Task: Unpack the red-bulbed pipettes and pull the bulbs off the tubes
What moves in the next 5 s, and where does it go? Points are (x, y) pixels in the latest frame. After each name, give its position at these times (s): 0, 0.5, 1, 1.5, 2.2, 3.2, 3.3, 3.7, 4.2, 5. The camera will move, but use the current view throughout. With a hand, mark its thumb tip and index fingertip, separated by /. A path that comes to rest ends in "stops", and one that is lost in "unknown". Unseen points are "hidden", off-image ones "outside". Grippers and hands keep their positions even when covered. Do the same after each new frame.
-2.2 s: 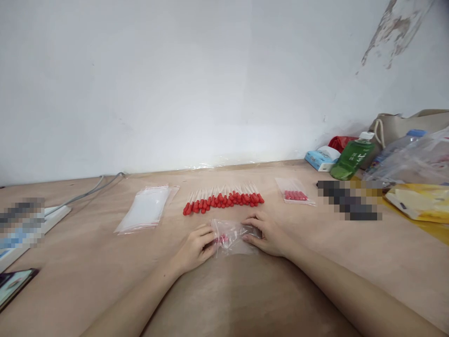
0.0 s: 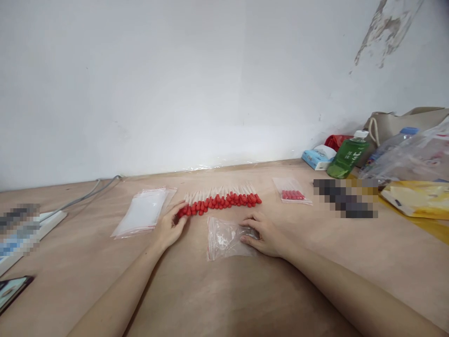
clear zip bag: (229, 239) (229, 239) (229, 243) (226, 250) (146, 202) (143, 209) stops
clear zip bag: (290, 191) (290, 191) (290, 191) (290, 191) (286, 190) (226, 248) (222, 262) (218, 264) (219, 272) (213, 277)
left hand: (186, 216)/(188, 204) (188, 214)/(191, 203) (216, 244)/(224, 225) (212, 239)/(211, 224) (139, 208)/(129, 204) (216, 255)/(225, 241) (224, 257)/(231, 237) (223, 260)/(232, 242) (228, 254)/(239, 247) (225, 254)/(228, 252)
right hand: (244, 239)/(239, 226) (244, 239)/(237, 226) (242, 253)/(232, 227) (246, 261)/(231, 231) (280, 201)/(286, 191) (238, 226)/(237, 219) (233, 237)/(232, 226) (235, 245)/(232, 237) (232, 268)/(228, 244) (228, 255)/(225, 239)

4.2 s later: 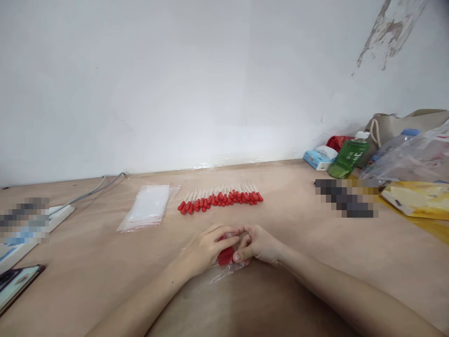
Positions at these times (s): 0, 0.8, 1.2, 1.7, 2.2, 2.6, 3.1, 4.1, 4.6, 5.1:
clear zip bag: (223, 262) (217, 267) (214, 270) (213, 268) (224, 251) (223, 248) (223, 248) (225, 246) stops
red-bulbed pipettes: hidden hidden hidden hidden (226, 240) (229, 240) (229, 240) (255, 181) (259, 183) (258, 193)
left hand: (231, 248)/(241, 241) (227, 248)/(230, 246) (228, 250)/(228, 250) (225, 246)/(228, 248) (221, 262)/(225, 238) stops
right hand: (235, 261)/(230, 239) (231, 249)/(227, 234) (230, 248)/(233, 247) (235, 244)/(235, 240) (238, 245)/(234, 242) (235, 249)/(235, 243) (236, 247)/(235, 243) (264, 185)/(262, 182) (262, 188)/(258, 181) (269, 185)/(269, 180)

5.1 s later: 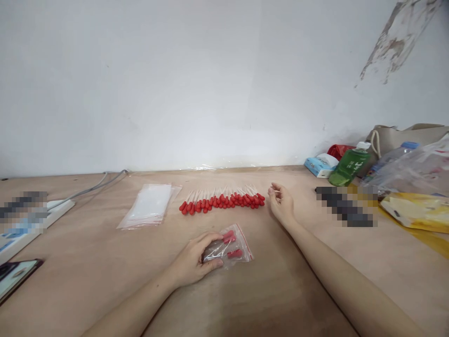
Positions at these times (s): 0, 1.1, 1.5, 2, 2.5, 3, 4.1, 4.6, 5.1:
clear zip bag: (228, 247) (227, 255) (228, 250) (233, 253) (233, 254) (230, 253) (212, 267) (209, 275) (206, 264)
pair of red-bulbed pipettes: (224, 241) (227, 248) (239, 242) (262, 182) (233, 195) hidden hidden hidden hidden
red-bulbed pipette: (231, 255) (230, 261) (231, 258) (232, 259) (231, 259) (232, 257) (270, 211) (263, 189) (261, 194)
left hand: (221, 262)/(226, 238) (224, 270)/(228, 243) (223, 266)/(225, 240) (223, 277)/(234, 250) (224, 277)/(235, 251) (224, 274)/(232, 243) (215, 255)/(224, 238) (223, 266)/(237, 252) (203, 240)/(195, 231)
right hand: (271, 190)/(271, 185) (234, 254)/(238, 247) (245, 243)/(246, 239) (270, 185)/(271, 180) (233, 199)/(227, 198) (248, 247)/(246, 248) (281, 210)/(281, 204) (268, 194)/(268, 190) (268, 197)/(264, 195)

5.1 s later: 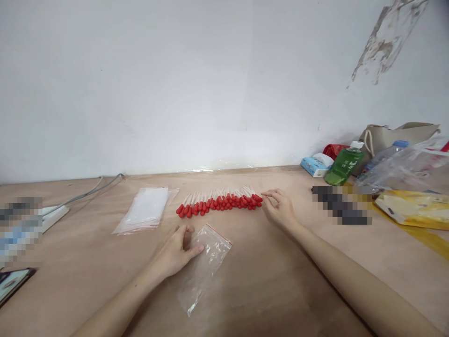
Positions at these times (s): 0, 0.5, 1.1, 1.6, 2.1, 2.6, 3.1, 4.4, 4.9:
clear zip bag: (203, 267) (179, 239) (153, 209) (146, 212) stops
red-bulbed pipette: (258, 195) (262, 192) (270, 180) (258, 177) (278, 173) (237, 223) (231, 228) hidden hidden
red pipette bulb: hidden (270, 194) (270, 169) (270, 169) (251, 198) (231, 228) (224, 249) (217, 248) (218, 242)
clear pipette tube: hidden (262, 189) (261, 171) (261, 171) (250, 164) (230, 204) (206, 236) (236, 248) (231, 242)
right hand: (265, 198)/(261, 196) (266, 206)/(264, 202) (269, 203)/(268, 200) (262, 181)/(258, 178) (258, 172)/(258, 173) (233, 195)/(231, 198) (233, 208)/(230, 214) (241, 241)/(241, 236) (233, 240)/(227, 239)

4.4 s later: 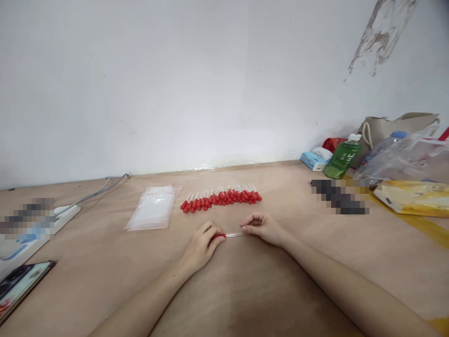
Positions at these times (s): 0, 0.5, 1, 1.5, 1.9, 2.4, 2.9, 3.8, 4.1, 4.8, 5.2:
red pipette bulb: (219, 236) (220, 231) (218, 233) (197, 219) (184, 221) (189, 219) (197, 215) stops
clear pipette tube: (236, 235) (231, 231) (228, 231) (240, 214) (227, 211) (222, 215) stops
red pipette bulb: hidden hidden hidden hidden hidden (184, 205) (184, 205) (184, 202) (213, 220) (218, 229) (217, 234)
clear pipette tube: hidden hidden hidden hidden hidden hidden hidden (193, 191) (232, 217) (229, 229) (228, 234)
left hand: (223, 235)/(225, 237) (223, 232)/(226, 233) (218, 233)/(220, 240) (197, 224)/(201, 218) (191, 223)/(188, 222) (191, 224)/(189, 218) (191, 223)/(187, 215) (183, 203)/(184, 201) (205, 224)/(209, 219) (217, 234)/(222, 226) (214, 234)/(216, 238)
right hand: (242, 232)/(242, 228) (235, 232)/(229, 231) (237, 234)/(234, 237) (248, 220)/(242, 219) (234, 216)/(231, 219) (220, 227)/(224, 225) (219, 231)/(222, 223) (239, 224)/(238, 220) (238, 225)/(241, 199) (234, 230)/(231, 229) (234, 233)/(232, 235)

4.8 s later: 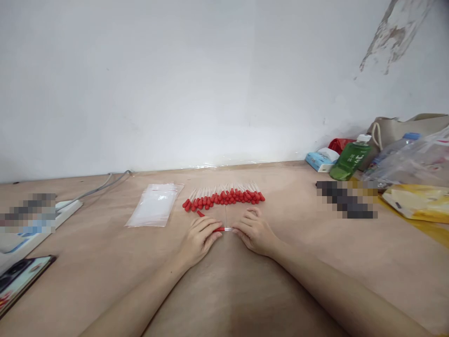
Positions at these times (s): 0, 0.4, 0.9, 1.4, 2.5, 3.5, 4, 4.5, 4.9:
red pipette bulb: (220, 229) (218, 234) (193, 220) (189, 218) (193, 217) stops
clear pipette tube: (231, 229) (229, 234) (240, 216) (229, 214) (227, 219) stops
red pipette bulb: hidden hidden hidden (186, 203) (186, 203) (195, 200) (220, 227) (223, 236) (224, 240)
clear pipette tube: hidden hidden hidden hidden hidden (200, 182) (240, 224) (234, 235) (234, 240)
left hand: (219, 234)/(223, 226) (216, 233)/(218, 237) (190, 223)/(195, 215) (193, 220)/(192, 220) (188, 214)/(186, 208) (193, 206)/(193, 204) (213, 233)/(219, 230) (223, 240)/(228, 233) (218, 241)/(221, 245)
right hand: (236, 230)/(233, 229) (236, 233)/(234, 235) (249, 222)/(242, 220) (233, 216)/(231, 218) (226, 230)/(228, 217) (229, 227)/(230, 204) (243, 233)/(246, 208) (237, 234)/(237, 235) (241, 238)/(243, 240)

